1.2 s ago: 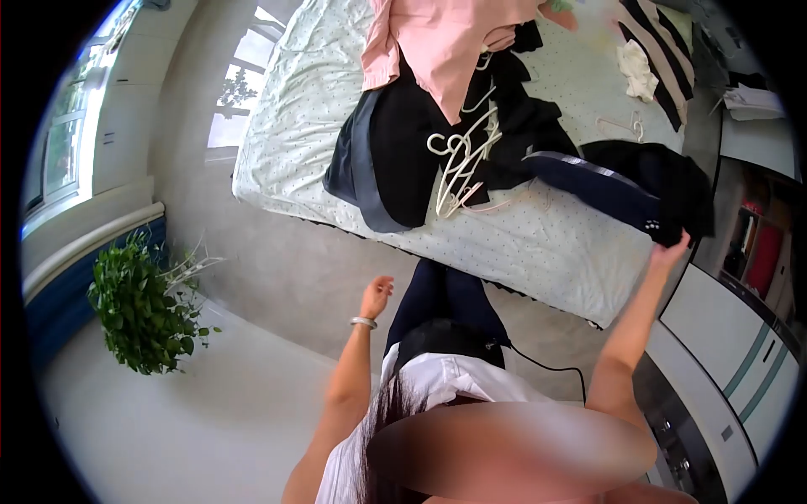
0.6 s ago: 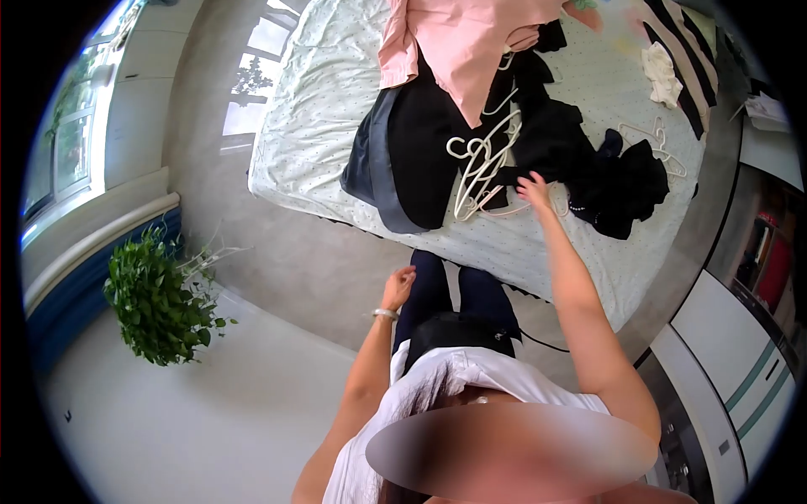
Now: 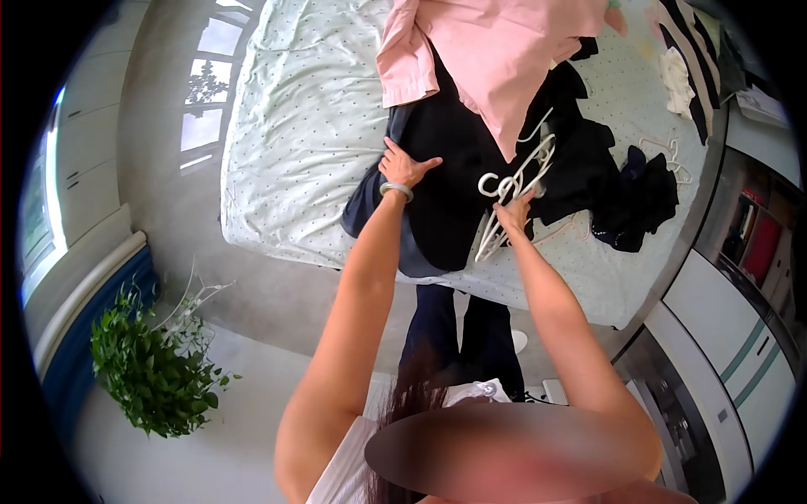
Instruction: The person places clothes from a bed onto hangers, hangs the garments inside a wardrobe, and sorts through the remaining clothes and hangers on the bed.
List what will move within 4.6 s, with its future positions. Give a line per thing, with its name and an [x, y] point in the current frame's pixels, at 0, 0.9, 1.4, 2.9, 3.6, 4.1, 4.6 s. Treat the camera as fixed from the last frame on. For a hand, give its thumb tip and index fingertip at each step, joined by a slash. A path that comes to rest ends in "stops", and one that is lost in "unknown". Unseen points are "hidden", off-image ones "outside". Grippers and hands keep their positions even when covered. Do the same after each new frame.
bunch of white hangers: [514, 195] [632, 304] [590, 318] [635, 255] stops
pink hanger: [536, 234] [536, 234] hidden [710, 377] outside [580, 339] [639, 214]
gray-blue and black garment: [426, 195] [531, 240] [562, 280] stops
left hand: [435, 159]/[388, 139] [560, 366]/[564, 338] [611, 387]/[617, 364] [537, 394]/[530, 375] [597, 430]/[607, 402] [578, 394]/[562, 343] [568, 362]/[562, 342]
right hand: [494, 205]/[535, 189] [628, 357]/[634, 330] [611, 391]/[607, 369] [713, 391]/[719, 378] outside [584, 433]/[595, 413] [619, 269]/[623, 247]

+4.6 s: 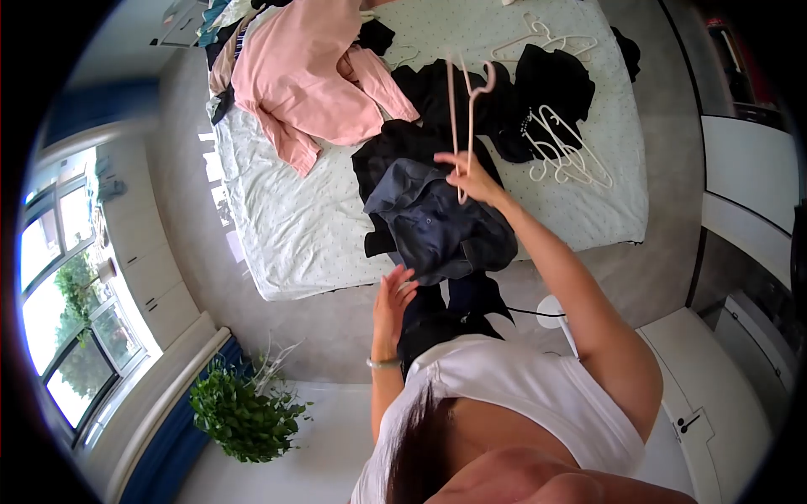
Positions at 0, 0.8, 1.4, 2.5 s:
pink hanger: [467, 120] [475, 118] [565, 260] [542, 155]
black garment: [448, 94] [448, 112] [401, 309] [394, 260]
left hand: [382, 277]/[401, 266] [386, 280]/[404, 269] [404, 285]/[404, 240] [252, 352]/[251, 331]
right hand: [449, 179]/[438, 160] [446, 171]/[439, 173] [486, 352]/[477, 310] [508, 277]/[522, 248]

